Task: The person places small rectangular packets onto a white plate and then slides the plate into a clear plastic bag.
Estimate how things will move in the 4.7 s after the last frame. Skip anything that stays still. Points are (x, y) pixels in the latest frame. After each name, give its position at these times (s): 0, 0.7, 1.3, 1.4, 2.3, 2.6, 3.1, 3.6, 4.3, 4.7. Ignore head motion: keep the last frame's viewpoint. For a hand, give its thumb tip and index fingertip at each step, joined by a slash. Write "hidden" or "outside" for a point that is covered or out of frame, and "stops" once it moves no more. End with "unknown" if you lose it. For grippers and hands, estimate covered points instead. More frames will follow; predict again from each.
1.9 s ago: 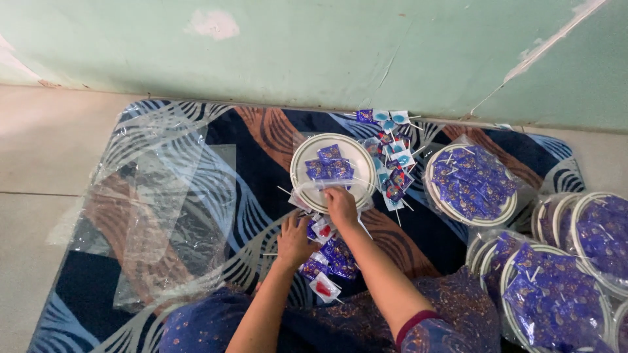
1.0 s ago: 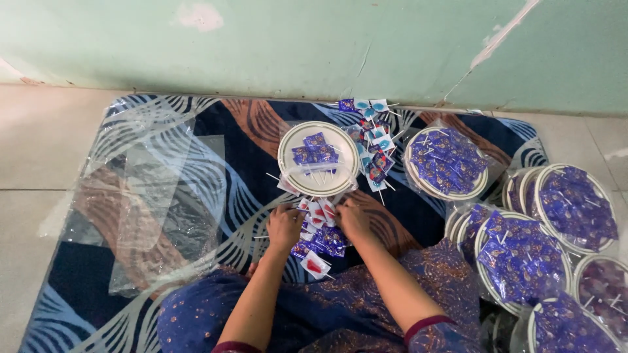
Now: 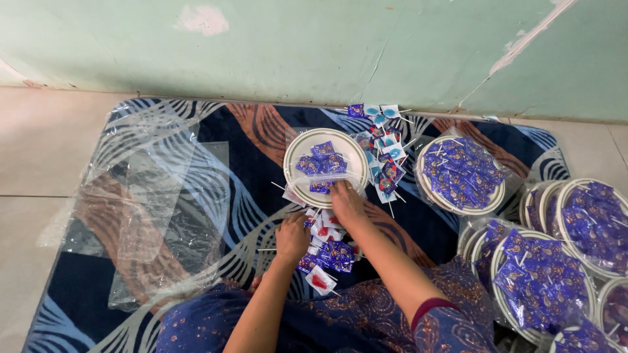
purple and white lollipop packet: hidden (323, 224) (328, 211) (332, 204) (328, 185) (324, 186) (324, 186) (324, 186) hidden hidden
left hand: (309, 228)/(308, 218) (316, 234)/(313, 235) (303, 217)/(303, 214) (308, 210)/(308, 208) (320, 204)/(321, 196) (334, 216)/(334, 214) (309, 209)/(310, 210) (319, 209)/(320, 213) (318, 188)/(317, 193) (315, 219)/(318, 206)
right hand: (335, 195)/(331, 187) (349, 226)/(349, 217) (362, 222)/(359, 213) (365, 220)/(362, 212) (343, 225)/(348, 211) (364, 219)/(360, 216) (359, 207)/(358, 193) (353, 206)/(351, 189) (354, 205)/(353, 187) (337, 223)/(332, 216)

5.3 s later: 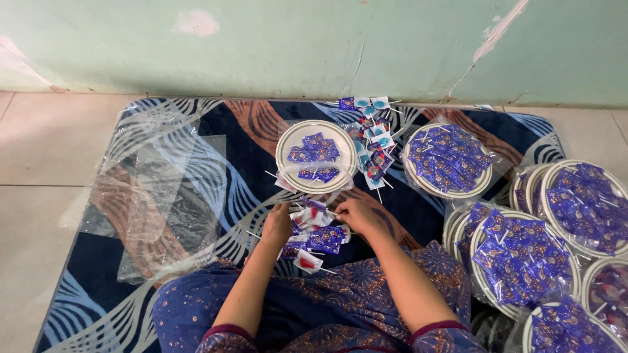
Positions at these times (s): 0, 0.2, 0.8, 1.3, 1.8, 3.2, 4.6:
purple and white lollipop packet: (317, 206) (320, 193) (310, 171) (307, 171) hidden hidden hidden
purple and white lollipop packet: hidden hidden hidden (304, 205) (319, 175) (325, 171) (325, 171)
purple and white lollipop packet: hidden (311, 206) (295, 198) (295, 198) (297, 204) (280, 197) (288, 181)
left hand: (286, 218)/(291, 204) (302, 234)/(300, 213) (284, 205)/(280, 202) (296, 204)/(293, 205) (285, 225)/(286, 213) (283, 215)/(276, 196) (297, 196)/(289, 184)
right hand: (335, 218)/(334, 215) (337, 211)/(336, 208) (325, 180)/(325, 174) (313, 211)/(315, 198) (320, 177)/(322, 179) (329, 191)/(328, 189) (300, 211)/(299, 205)

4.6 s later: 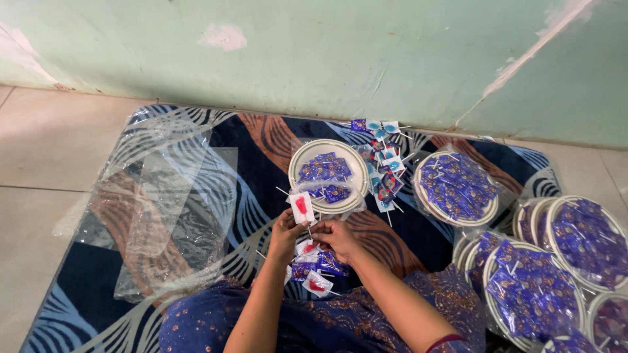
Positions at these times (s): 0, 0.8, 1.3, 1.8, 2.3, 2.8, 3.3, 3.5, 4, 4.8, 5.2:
purple and white lollipop packet: (302, 206) (332, 193) (330, 197) (330, 197) hidden hidden hidden hidden hidden hidden hidden
purple and white lollipop packet: hidden hidden hidden hidden (328, 218) (329, 195) (331, 193) (330, 198) hidden hidden hidden
purple and white lollipop packet: hidden hidden hidden hidden (294, 225) (306, 211) (306, 213) (308, 222) (337, 229) (349, 233) (355, 196)
left hand: (310, 222)/(302, 208) (274, 252)/(274, 240) (266, 241)/(265, 231) (275, 252)/(278, 254) (283, 240)/(281, 235) (298, 229)/(297, 227) (299, 230)/(296, 230) (301, 237)/(299, 236) (331, 241)/(330, 242) (335, 243)/(326, 228) (325, 225)/(323, 204)
right hand: (311, 236)/(310, 230) (346, 203)/(347, 204) (278, 234)/(274, 212) (300, 235)/(299, 232) (336, 223)/(338, 221) (339, 201)/(338, 197) (324, 221)/(324, 204) (332, 224)/(328, 210) (321, 260)/(324, 261) (357, 255)/(356, 255) (348, 220)/(351, 220)

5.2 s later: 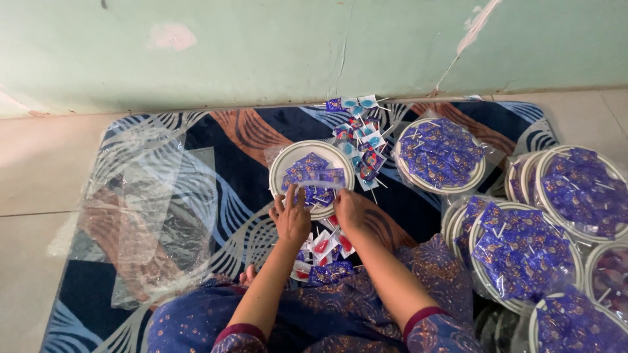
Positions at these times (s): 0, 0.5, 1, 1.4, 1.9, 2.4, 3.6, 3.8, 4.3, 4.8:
purple and white lollipop packet: hidden hidden (317, 229) (333, 222) (349, 209) (335, 233) (333, 230) (333, 230) (316, 216) (304, 199)
purple and white lollipop packet: hidden hidden hidden (290, 249) (294, 219) (290, 220) (260, 229) (259, 228) (255, 229) (262, 225)
left hand: (307, 211)/(302, 190) (327, 284)/(330, 233) (301, 253)/(296, 229) (297, 262)/(287, 235) (282, 236)/(275, 234) (299, 250)/(299, 245) (291, 243)/(281, 243) (293, 242)/(283, 242) (290, 239)/(281, 239) (297, 241)/(289, 236)
right hand: (333, 202)/(337, 202) (335, 234)/(336, 224) (330, 232)/(317, 220) (339, 225)/(336, 216) (345, 212)/(349, 201) (316, 253)/(305, 248) (312, 255)/(320, 248) (314, 259)/(313, 254) (325, 242)/(327, 241) (311, 198)/(316, 198)

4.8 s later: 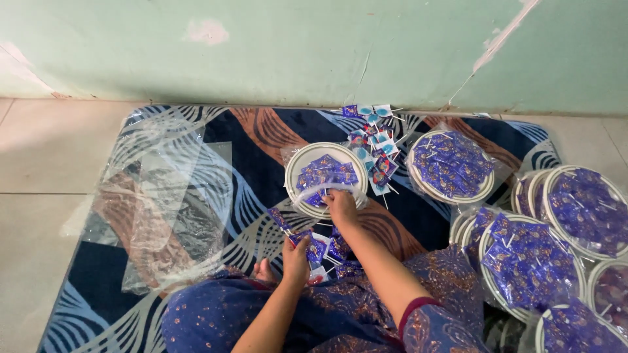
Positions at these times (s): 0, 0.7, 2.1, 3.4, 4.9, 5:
purple and white lollipop packet: (278, 218) (292, 208) hidden hidden hidden hidden
left hand: (311, 235)/(303, 230) (319, 233)/(316, 231) (320, 238)/(316, 235) (340, 269)/(341, 253) (319, 239)/(310, 226) (317, 238)/(307, 225)
right hand: (323, 197)/(328, 197) (308, 202)/(321, 179) (315, 211)/(314, 198) (333, 239)/(333, 238) (323, 206)/(338, 194) (319, 201)/(337, 191)

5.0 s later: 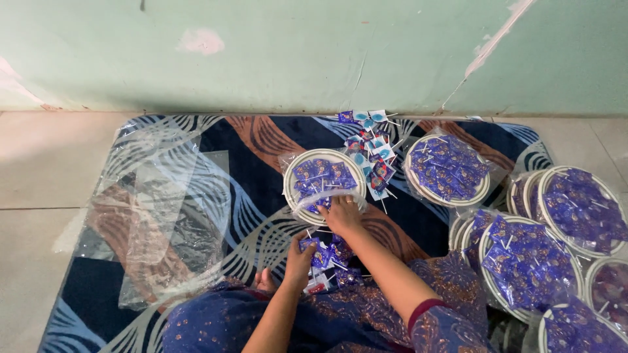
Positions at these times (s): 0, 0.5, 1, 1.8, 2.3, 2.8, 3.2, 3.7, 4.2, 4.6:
purple and white lollipop packet: hidden hidden (345, 234) (326, 203) (329, 204) (329, 204) hidden hidden hidden hidden
purple and white lollipop packet: hidden (311, 243) (308, 248) (309, 248) (311, 241) (305, 242) (333, 206) (325, 204) (332, 202) (332, 202)
purple and white lollipop packet: hidden hidden (316, 240) (322, 252) (316, 256) (311, 261) (314, 251) (320, 249) (324, 257) (322, 257)
left hand: (318, 244)/(307, 232) (305, 234)/(296, 224) (305, 240)/(291, 229) (309, 247)/(300, 233) (312, 240)/(296, 232) (309, 241)/(294, 239) (310, 247)/(298, 236) (314, 245)/(304, 232) (324, 244)/(316, 230) (323, 247)/(316, 232)
right hand: (318, 207)/(335, 196) (331, 231)/(329, 225) (332, 259)/(331, 252) (330, 217)/(331, 214) (328, 222)/(327, 219) (321, 265)/(325, 263) (339, 225)/(341, 228) (335, 213)/(336, 210) (323, 223)/(311, 214) (334, 236)/(329, 233)

